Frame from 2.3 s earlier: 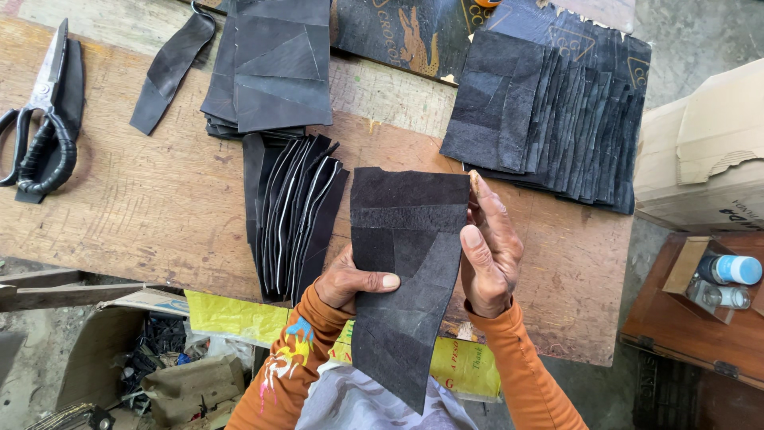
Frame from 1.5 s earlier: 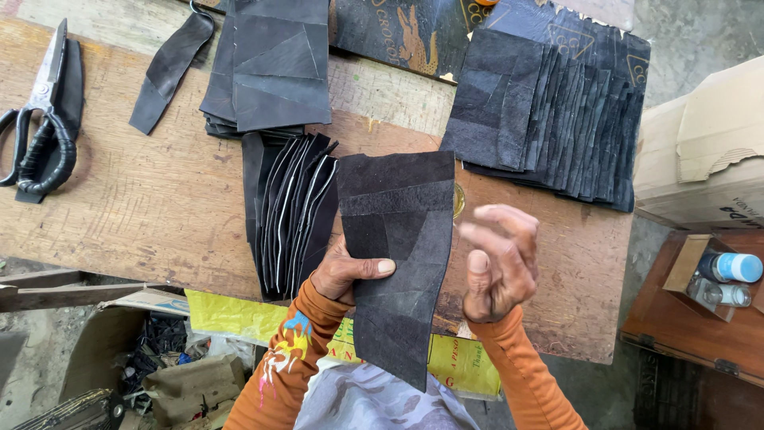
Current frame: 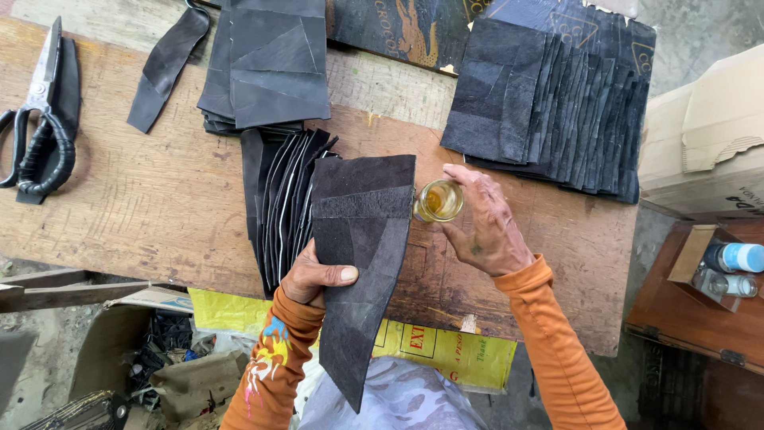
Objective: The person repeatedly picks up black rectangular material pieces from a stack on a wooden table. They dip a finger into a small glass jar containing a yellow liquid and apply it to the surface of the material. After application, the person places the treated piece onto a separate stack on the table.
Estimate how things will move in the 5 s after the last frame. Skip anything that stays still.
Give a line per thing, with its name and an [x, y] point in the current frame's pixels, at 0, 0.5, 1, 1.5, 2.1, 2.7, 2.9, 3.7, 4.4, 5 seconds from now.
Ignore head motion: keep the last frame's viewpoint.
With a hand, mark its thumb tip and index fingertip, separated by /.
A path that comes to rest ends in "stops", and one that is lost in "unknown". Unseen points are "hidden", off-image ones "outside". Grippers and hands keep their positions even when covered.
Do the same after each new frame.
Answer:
black patchwork leather piece: [361, 260] [362, 263] [372, 249] [388, 236] [391, 237] [387, 219] [385, 214] [369, 190] [376, 193] [389, 227]
left hand: [351, 274]/[366, 231] [352, 275]/[367, 229] [360, 257]/[363, 219] [382, 258]/[387, 210] [383, 257]/[390, 212] [383, 242]/[384, 195] [383, 239]/[382, 192] [372, 225]/[360, 174] [375, 225]/[374, 180] [378, 265]/[396, 209]
right hand: [425, 231]/[449, 167] [457, 227]/[431, 210] [455, 229]/[454, 212] [454, 231]/[455, 199] [451, 240]/[452, 203] [449, 254]/[451, 220] [448, 257]/[448, 223] [440, 267]/[444, 227] [472, 291]/[445, 254] [470, 223]/[467, 162]

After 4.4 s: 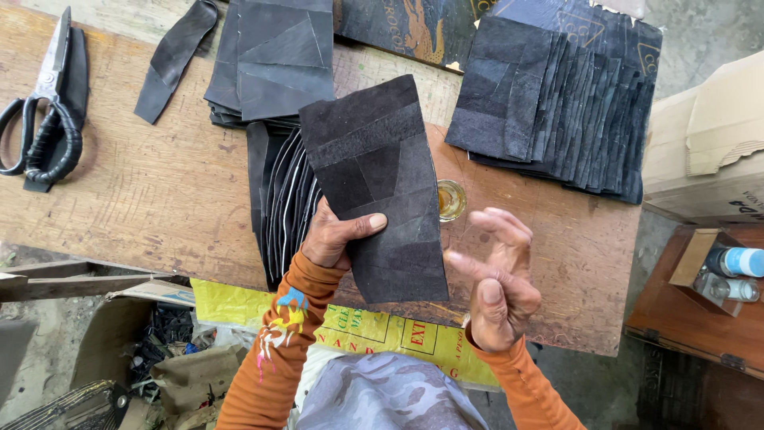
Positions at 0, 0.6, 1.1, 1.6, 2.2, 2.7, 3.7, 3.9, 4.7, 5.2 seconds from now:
black patchwork leather piece: [380, 189] [393, 223] [360, 207] [354, 204] [355, 193] [371, 182] [358, 161] [357, 160] stops
left hand: [379, 220]/[378, 176] [381, 260]/[399, 206] [355, 234]/[358, 192] [346, 251]/[340, 198] [352, 244]/[351, 191] [367, 231]/[370, 184] [363, 214]/[358, 167] [362, 212]/[356, 166] [357, 209]/[345, 158] [357, 210]/[347, 158]
right hand: [475, 284]/[448, 248] [474, 217]/[471, 157] [438, 224]/[454, 159] [446, 241]/[436, 216] [462, 233]/[457, 223] [442, 249]/[442, 222] [427, 267]/[442, 246] [433, 268]/[445, 253] [460, 294]/[450, 258] [469, 293]/[446, 236]

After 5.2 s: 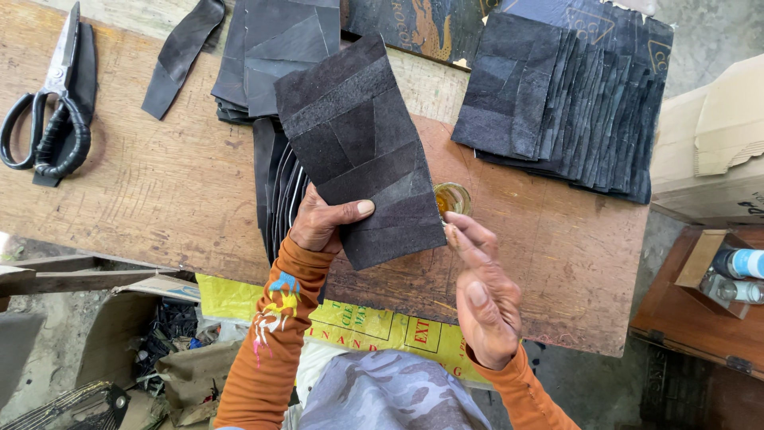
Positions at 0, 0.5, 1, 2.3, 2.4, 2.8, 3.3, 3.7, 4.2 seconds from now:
black patchwork leather piece: [362, 152] [364, 151] [367, 153] [363, 156] [366, 159] [392, 203] [449, 74] [501, 83] [487, 90]
left hand: [366, 206]/[356, 154] [368, 206]/[362, 160] [370, 208]/[365, 163] [363, 208]/[361, 161] [365, 212]/[364, 163] [379, 256]/[404, 213] [441, 95]/[440, 16] [491, 94]/[488, 48] [479, 102]/[453, 64]
right hand: [477, 292]/[456, 234] [469, 274]/[460, 245] [447, 264]/[457, 236] [466, 298]/[449, 261] [474, 297]/[453, 259] [475, 244]/[472, 190] [586, 180]/[610, 150] [567, 173]/[610, 141] [516, 166]/[550, 125]

